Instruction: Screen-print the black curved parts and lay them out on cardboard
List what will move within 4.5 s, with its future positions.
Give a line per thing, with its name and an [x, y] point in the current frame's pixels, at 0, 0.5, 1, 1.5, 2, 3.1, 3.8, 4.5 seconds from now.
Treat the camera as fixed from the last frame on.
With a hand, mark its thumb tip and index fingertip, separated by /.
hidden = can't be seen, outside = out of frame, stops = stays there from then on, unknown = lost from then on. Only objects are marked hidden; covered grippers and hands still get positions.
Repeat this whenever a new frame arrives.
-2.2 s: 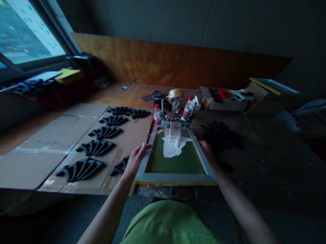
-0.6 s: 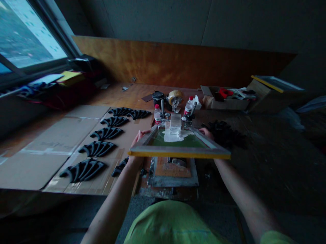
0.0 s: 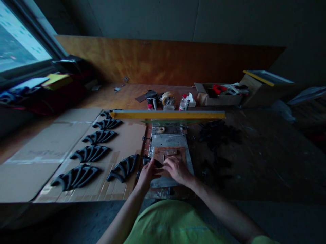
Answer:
screen-printing frame with green mesh: [168, 119] [168, 119] [168, 119] [168, 119] [168, 119] [169, 155] [168, 158] [168, 158]
small squeegee: [169, 108] [169, 108] [169, 108] [169, 108] [169, 108] [169, 108] [170, 164] [167, 133]
fan-shaped bunch of black curved parts: [125, 168] [125, 168] [125, 167] [123, 158] [133, 126] [127, 128] stops
black curved part: [152, 162] [126, 173] [106, 182] [103, 168] [117, 126] [114, 130] stops
black curved part: hidden [205, 161] [167, 157] [161, 156] [159, 151] hidden hidden hidden
right hand: [169, 163]/[167, 162] [211, 165]/[207, 160] [173, 157]/[168, 156] [174, 156]/[167, 156] [176, 158]/[168, 157] [191, 140]/[189, 138] [174, 162]/[172, 164] [178, 130]/[178, 121]

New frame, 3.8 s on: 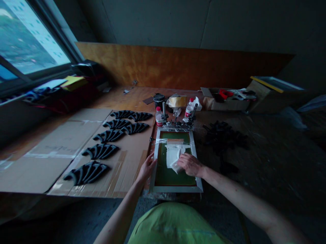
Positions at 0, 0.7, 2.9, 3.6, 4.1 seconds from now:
small squeegee: [178, 165] [176, 135] [176, 135] [178, 163] [175, 149]
left hand: [156, 159]/[154, 153] [152, 151]/[153, 149] [150, 150]/[154, 149] [157, 161]/[154, 155] [156, 160]/[154, 154]
right hand: [180, 164]/[179, 166] [186, 132]/[186, 124] [199, 144]/[196, 144] [182, 162]/[179, 164] [176, 153]/[172, 148]

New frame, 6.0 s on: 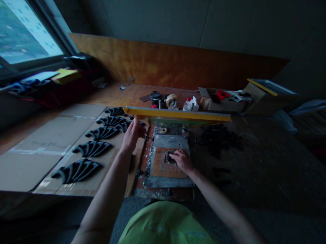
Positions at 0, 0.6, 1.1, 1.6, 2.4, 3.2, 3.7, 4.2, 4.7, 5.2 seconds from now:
screen-printing frame with green mesh: [176, 119] [172, 159] [170, 158] [170, 158] [177, 119] [180, 117] [180, 117] [171, 158] [169, 157] [168, 158]
small squeegee: hidden [172, 138] [172, 157] [173, 164] hidden hidden hidden [172, 133] [170, 158] [172, 164]
black curved part: [172, 157] hidden hidden hidden [170, 157] [111, 172] [111, 170] [112, 167] stops
black curved part: hidden hidden hidden hidden hidden [216, 170] [169, 159] hidden hidden hidden
left hand: [137, 122]/[143, 126] [145, 156]/[147, 152] [150, 160]/[149, 155] [150, 161]/[149, 156] [144, 127]/[148, 129] [117, 169]/[117, 177] [136, 133]/[139, 135] [142, 149]/[147, 148] [150, 160]/[149, 155] [150, 160]/[150, 157]
right hand: [173, 158]/[170, 156] [190, 146]/[190, 142] [174, 158]/[171, 159] [172, 164]/[169, 164] [176, 158]/[179, 158] [225, 171]/[218, 167] [175, 159]/[170, 156] [193, 146]/[190, 142] [173, 159]/[171, 159] [171, 165]/[168, 165]

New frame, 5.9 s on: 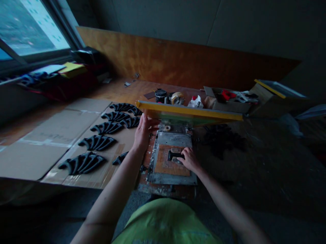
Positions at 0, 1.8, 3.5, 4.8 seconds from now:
screen-printing frame with green mesh: [184, 115] [176, 156] [181, 132] [189, 119]
black curved part: [174, 155] [113, 167] stops
black curved part: hidden hidden [175, 156] [107, 174]
left hand: [145, 118]/[152, 118] [148, 148]/[152, 147] [142, 122]/[152, 123] [114, 169]/[114, 174]
right hand: [181, 154]/[184, 154] [195, 141]/[192, 138] [188, 143]/[190, 144] [212, 140]/[210, 139]

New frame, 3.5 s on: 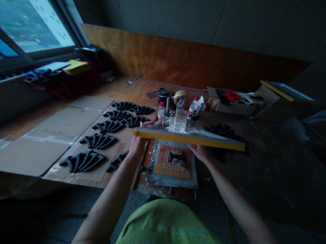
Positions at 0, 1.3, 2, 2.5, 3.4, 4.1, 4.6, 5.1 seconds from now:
screen-printing frame with green mesh: [183, 134] [192, 121] [192, 121] [192, 121] [179, 150] [174, 157] [174, 158] [186, 122]
small squeegee: [180, 120] [180, 120] [180, 120] [180, 120] [180, 120] [176, 165] [176, 150] [181, 111]
black curved part: [133, 155] [133, 155] [138, 147] [140, 131] stops
black curved part: [125, 155] [125, 155] [130, 147] [134, 130] [134, 133] stops
black curved part: [120, 159] [120, 159] [124, 147] [129, 129] [129, 134] stops
black curved part: [113, 166] [113, 166] [117, 151] [123, 130] [124, 134] stops
black curved part: [176, 157] [107, 173] [110, 157] [118, 134] stops
left hand: [143, 122]/[153, 123] [115, 168]/[114, 173] [137, 156]/[132, 152] [137, 139]/[134, 134] [149, 137]/[155, 140] [155, 156]/[153, 150] [155, 156]/[153, 149] [147, 118]/[153, 121]
right hand: [189, 145]/[191, 146] [214, 142]/[212, 141] [181, 158]/[184, 156] [179, 158]/[180, 158] [205, 145]/[202, 142] [178, 164]/[175, 165] [174, 154]/[172, 149] [186, 152]/[189, 152]

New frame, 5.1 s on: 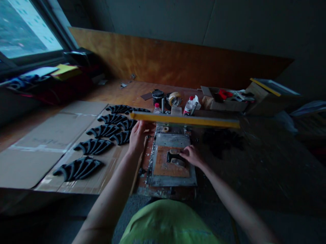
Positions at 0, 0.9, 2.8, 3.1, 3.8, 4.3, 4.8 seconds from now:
screen-printing frame with green mesh: [181, 121] [181, 117] [181, 117] [181, 117] [182, 119] [172, 157] [171, 156]
small squeegee: [176, 111] [176, 111] hidden hidden hidden [175, 140] [177, 160]
black curved part: [173, 157] [136, 155] [138, 156] [135, 157] stops
black curved part: hidden hidden [204, 145] [175, 157] hidden hidden hidden
left hand: [143, 120]/[149, 123] [137, 158]/[135, 162] [139, 158]/[134, 164] [136, 152]/[134, 157] [136, 118]/[147, 129] [153, 157]/[151, 151] [153, 157]/[151, 152]
right hand: [183, 152]/[187, 151] [209, 138]/[209, 136] [195, 150]/[198, 147] [174, 157]/[174, 155] [165, 171]/[163, 159] [178, 141]/[179, 132] [177, 161]/[174, 163]

